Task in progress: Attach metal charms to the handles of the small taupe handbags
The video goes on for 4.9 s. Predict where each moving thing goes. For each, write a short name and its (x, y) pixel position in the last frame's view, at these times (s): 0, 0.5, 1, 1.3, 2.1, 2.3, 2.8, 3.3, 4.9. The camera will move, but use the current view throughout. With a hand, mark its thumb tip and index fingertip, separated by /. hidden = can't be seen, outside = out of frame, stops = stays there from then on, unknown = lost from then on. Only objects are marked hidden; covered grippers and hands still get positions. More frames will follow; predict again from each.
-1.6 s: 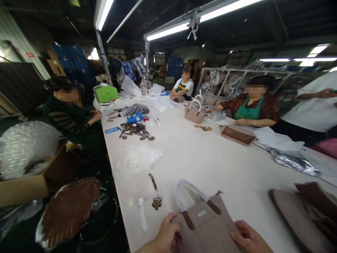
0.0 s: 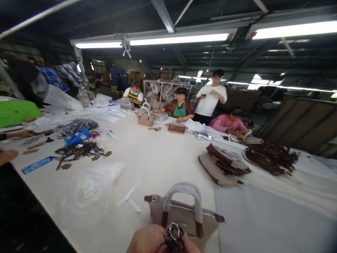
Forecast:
brown flower charm with metal ring and dark cord: (174, 238) outside outside outside outside outside outside outside outside
left hand: (162, 242)/(166, 246) outside outside outside (179, 249)/outside (178, 244)/outside outside (177, 251)/outside outside

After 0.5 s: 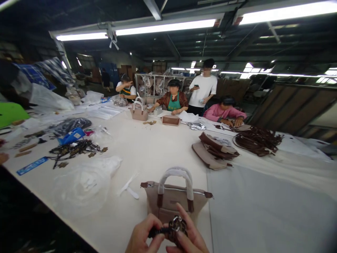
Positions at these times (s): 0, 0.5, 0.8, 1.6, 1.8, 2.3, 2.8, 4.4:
brown flower charm with metal ring and dark cord: (175, 228) (170, 230) (170, 227) (171, 233) (171, 232) (169, 233) (169, 240) (168, 229)
left hand: (161, 233)/(160, 237) (165, 231)/(159, 233) (163, 225)/(157, 228) (169, 219)/(168, 230) (168, 215)/(167, 226) (167, 224)/(169, 232) (168, 222)/(164, 229) (165, 229)/(166, 236)
right hand: (178, 229)/(177, 205) (173, 234)/(173, 214) (172, 229)/(169, 227) (174, 228)/(172, 239) (173, 225)/(170, 239) (174, 236)/(168, 243) (171, 235)/(168, 229) outside/(164, 219)

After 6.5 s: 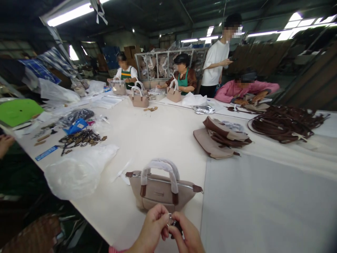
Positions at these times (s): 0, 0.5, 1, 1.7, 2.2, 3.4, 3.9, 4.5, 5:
small taupe handbag with wrapped handles: (161, 193) (163, 189) (168, 191) (165, 195) (165, 200) (164, 202) (164, 202) (164, 205) (164, 205)
brown flower charm with metal ring and dark cord: (173, 223) (177, 223) (180, 222) (176, 211) (178, 213) (184, 216) (187, 220) (188, 221) (187, 227)
left hand: (172, 213)/(167, 219) (174, 192)/(176, 183) (182, 188)/(178, 188) (179, 195)/(180, 191) (181, 196)/(182, 193) (183, 194)/(184, 197) (183, 197)/(180, 202) (182, 210)/(180, 214) (182, 212)/(181, 213)

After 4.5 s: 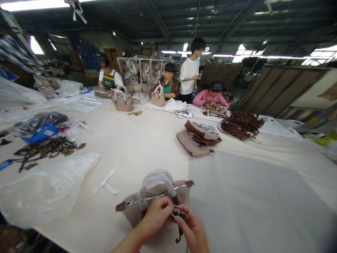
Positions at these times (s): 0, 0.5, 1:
left hand: (172, 208)/(170, 213) (172, 210)/(171, 212) (173, 194)/(173, 195)
right hand: (175, 217)/(175, 210) (175, 219)/(173, 219) (178, 216)/(176, 219)

